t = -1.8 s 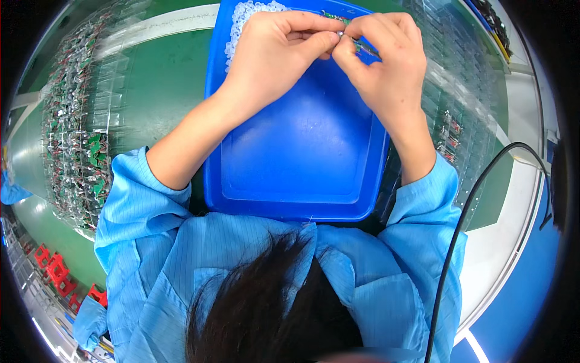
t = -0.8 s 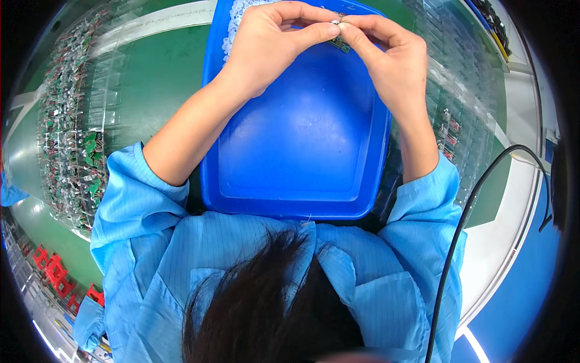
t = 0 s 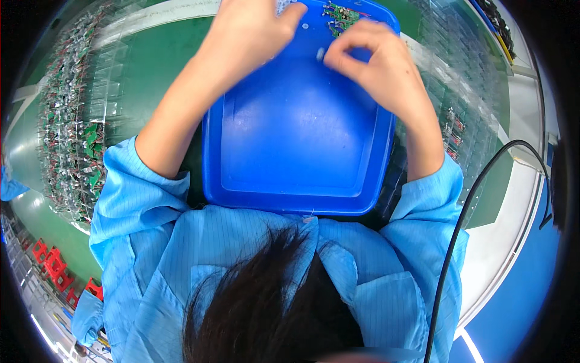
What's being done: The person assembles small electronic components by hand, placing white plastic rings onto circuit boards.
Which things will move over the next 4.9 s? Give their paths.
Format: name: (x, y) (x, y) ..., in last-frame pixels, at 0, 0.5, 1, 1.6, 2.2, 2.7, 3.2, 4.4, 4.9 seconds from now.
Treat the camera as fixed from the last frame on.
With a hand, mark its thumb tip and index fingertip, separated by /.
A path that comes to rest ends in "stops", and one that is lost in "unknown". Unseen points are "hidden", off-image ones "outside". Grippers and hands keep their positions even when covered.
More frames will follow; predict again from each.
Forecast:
small green circuit board with wires: (335, 63) (327, 88) stops
small green circuit board with wires: hidden (350, 36) (343, 35) (352, 34) (361, 37) (368, 40) hidden (367, 40) (372, 35)
white plastic ring: (320, 54) (304, 85) stops
white plastic ring: hidden hidden (323, 25) (330, 27) (330, 22) (329, 18) (335, 23) (343, 22) (340, 19)
left hand: (302, 7)/outside (306, 31)/(301, 27) (314, 25)/(319, 25) (321, 32)/(319, 37) (331, 37)/(330, 30) (323, 26)/(329, 16) (317, 22)/(324, 18) (333, 30)/(337, 25) (329, 28)/(333, 20)
right hand: (330, 57)/(331, 51) (341, 34)/(341, 24) (339, 36)/(339, 29) (343, 32)/(340, 19) (345, 38)/(346, 38) (342, 31)/(349, 30) (340, 38)/(344, 38) (345, 33)/(355, 35) (353, 29)/(353, 24)

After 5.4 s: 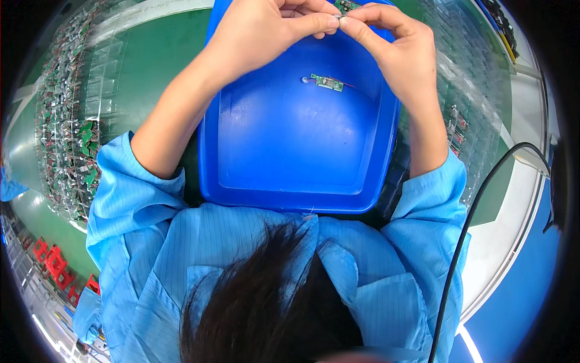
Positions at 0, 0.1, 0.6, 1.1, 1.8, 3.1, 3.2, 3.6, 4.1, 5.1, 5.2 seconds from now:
small green circuit board with wires: (381, 34) (381, 35) (384, 39) (376, 34) (377, 32) (367, 40) (369, 41) hidden hidden (330, 80) (341, 84)
white plastic ring: (339, 17) (344, 20) (348, 17) (339, 17) (351, 14) (345, 21) (345, 22) (343, 21) (333, 41) (316, 76) (318, 77)
left hand: (330, 28)/(334, 21) (333, 24)/(338, 22) (331, 25)/(340, 13) (322, 24)/(330, 11) (322, 36)/(334, 23) (327, 28)/(333, 27) (329, 29)/(336, 28) (326, 27)/(331, 27) (336, 32)/(344, 31) (284, 37)/(276, 37) (283, 39)/(276, 39)
right hand: (349, 30)/(351, 23) (351, 33)/(353, 27) (361, 32)/(366, 24) (359, 30)/(365, 19) (357, 28)/(362, 17) (348, 31)/(350, 21) (350, 35)/(352, 21) (347, 29)/(353, 18) (349, 30)/(352, 23) (333, 73)/(335, 64) (346, 42)/(345, 30)

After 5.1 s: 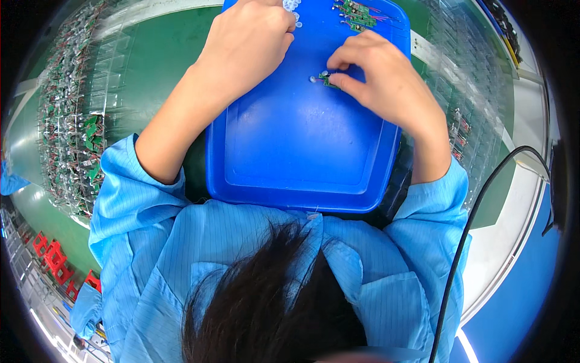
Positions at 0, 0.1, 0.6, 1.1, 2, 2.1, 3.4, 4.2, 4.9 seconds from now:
small green circuit board with wires: (337, 79) (349, 83) stops
small green circuit board with wires: hidden hidden (364, 33) (374, 31) (384, 39) (384, 38) (381, 38) (367, 57) (352, 76)
white plastic ring: hidden hidden hidden hidden (360, 19) (360, 19) (359, 20) (349, 24) (333, 71)
left hand: (292, 35)/(284, 34) (291, 37)/(284, 37) (280, 17)/(278, 15) (316, 22)/(322, 17) (344, 31)/(345, 23) (343, 31)/(345, 24) (347, 29)/(349, 22) (318, 16)/(317, 16) (323, 30)/(323, 27)
right hand: (339, 72)/(341, 63) (353, 42)/(352, 30) (356, 32)/(356, 21) (362, 27)/(366, 25) (362, 28)/(362, 26) (364, 26)/(365, 24) (363, 27)/(365, 21) (352, 33)/(358, 32) (356, 20)/(357, 13)

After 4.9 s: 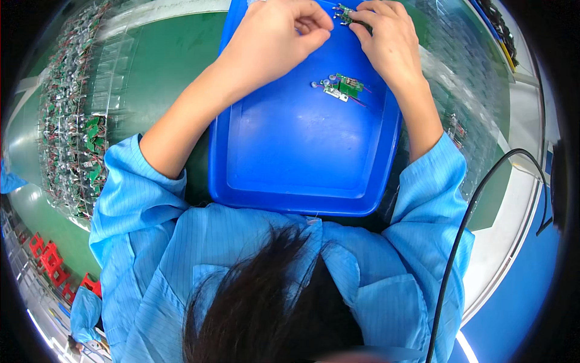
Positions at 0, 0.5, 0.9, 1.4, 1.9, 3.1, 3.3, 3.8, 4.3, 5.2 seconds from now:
small green circuit board with wires: (360, 24) (364, 35) (375, 40) (388, 46) (373, 41) (358, 37) (357, 39) (356, 44) (352, 85) (350, 82)
white plastic ring: hidden hidden (347, 31) (339, 25) (348, 30) (348, 22) (348, 23) (347, 23) (341, 44) (332, 77)
left hand: (323, 37)/(324, 34) (328, 29)/(329, 32) (332, 36)/(331, 33) (327, 31)/(334, 25) (334, 34)/(340, 35) (344, 36)/(358, 33) (333, 20)/(342, 19) (339, 29)/(344, 27) (286, 38)/(289, 33) (323, 26)/(328, 31)
right hand: (355, 27)/(356, 20) (358, 36)/(357, 17) (350, 38)/(348, 35) (360, 36)/(365, 35) (355, 42)/(362, 39) (356, 29)/(357, 27) (358, 32)/(365, 31) (354, 32)/(356, 36) (348, 68)/(352, 66) (356, 27)/(357, 16)

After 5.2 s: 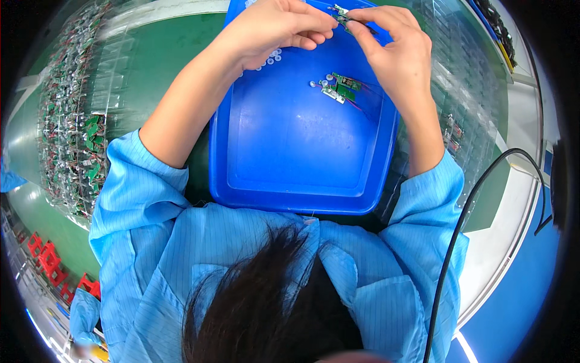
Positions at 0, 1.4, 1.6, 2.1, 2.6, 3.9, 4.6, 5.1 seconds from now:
small green circuit board with wires: (333, 95) (333, 95) (333, 95) (333, 95) (333, 95) (333, 95) (331, 100) (326, 108)
small green circuit board with wires: (344, 92) (344, 92) (344, 92) (344, 92) (344, 92) hidden (342, 105) (330, 102)
small green circuit board with wires: (359, 26) (368, 41) (370, 45) (363, 43) (358, 40) (345, 83) (338, 88) (333, 91)
white plastic ring: (313, 83) (313, 83) (313, 83) (313, 83) (313, 83) (313, 83) (317, 79) (306, 94)
white plastic ring: hidden (344, 28) (345, 29) (343, 26) hidden hidden hidden (312, 79)
left hand: (322, 26)/(326, 31) (332, 36)/(343, 31) (330, 32)/(336, 29) (332, 35)/(335, 28) (334, 27)/(338, 15) (330, 61)/(327, 64) (318, 63)/(320, 64) (317, 33)/(326, 34)
right hand: (355, 27)/(356, 16) (349, 37)/(359, 37) (347, 35)/(356, 35) (349, 31)/(354, 25) (356, 33)/(355, 27) (346, 64)/(347, 57) (349, 95)/(356, 89) (355, 31)/(357, 25)

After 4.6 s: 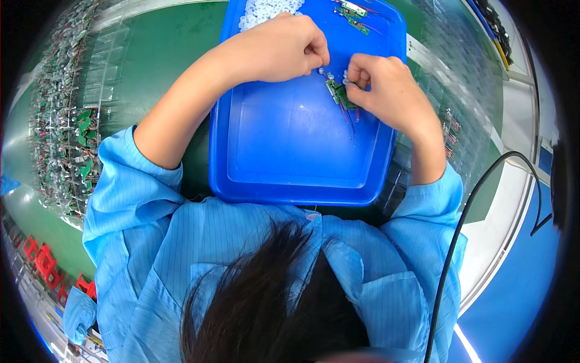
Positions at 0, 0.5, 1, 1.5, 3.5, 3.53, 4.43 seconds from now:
small green circuit board with wires: (359, 26) (358, 25) (352, 13) hidden (376, 41) (376, 41) hidden
white plastic ring: (321, 71) (311, 85) stops
white plastic ring: hidden hidden (326, 15) (345, 20) (348, 20) (349, 22) (343, 21)
left hand: (320, 56)/(321, 56) (321, 26)/(329, 27) (314, 13)/(324, 13) (337, 27)/(336, 28) (335, 28)/(337, 21) (335, 27)/(337, 21) (331, 31)/(334, 24)
right hand: (350, 88)/(357, 83) (357, 26)/(359, 20) (354, 25)/(355, 20) (351, 28)/(354, 24) (359, 32)/(368, 32) (359, 33)/(367, 32) (355, 29)/(361, 24)

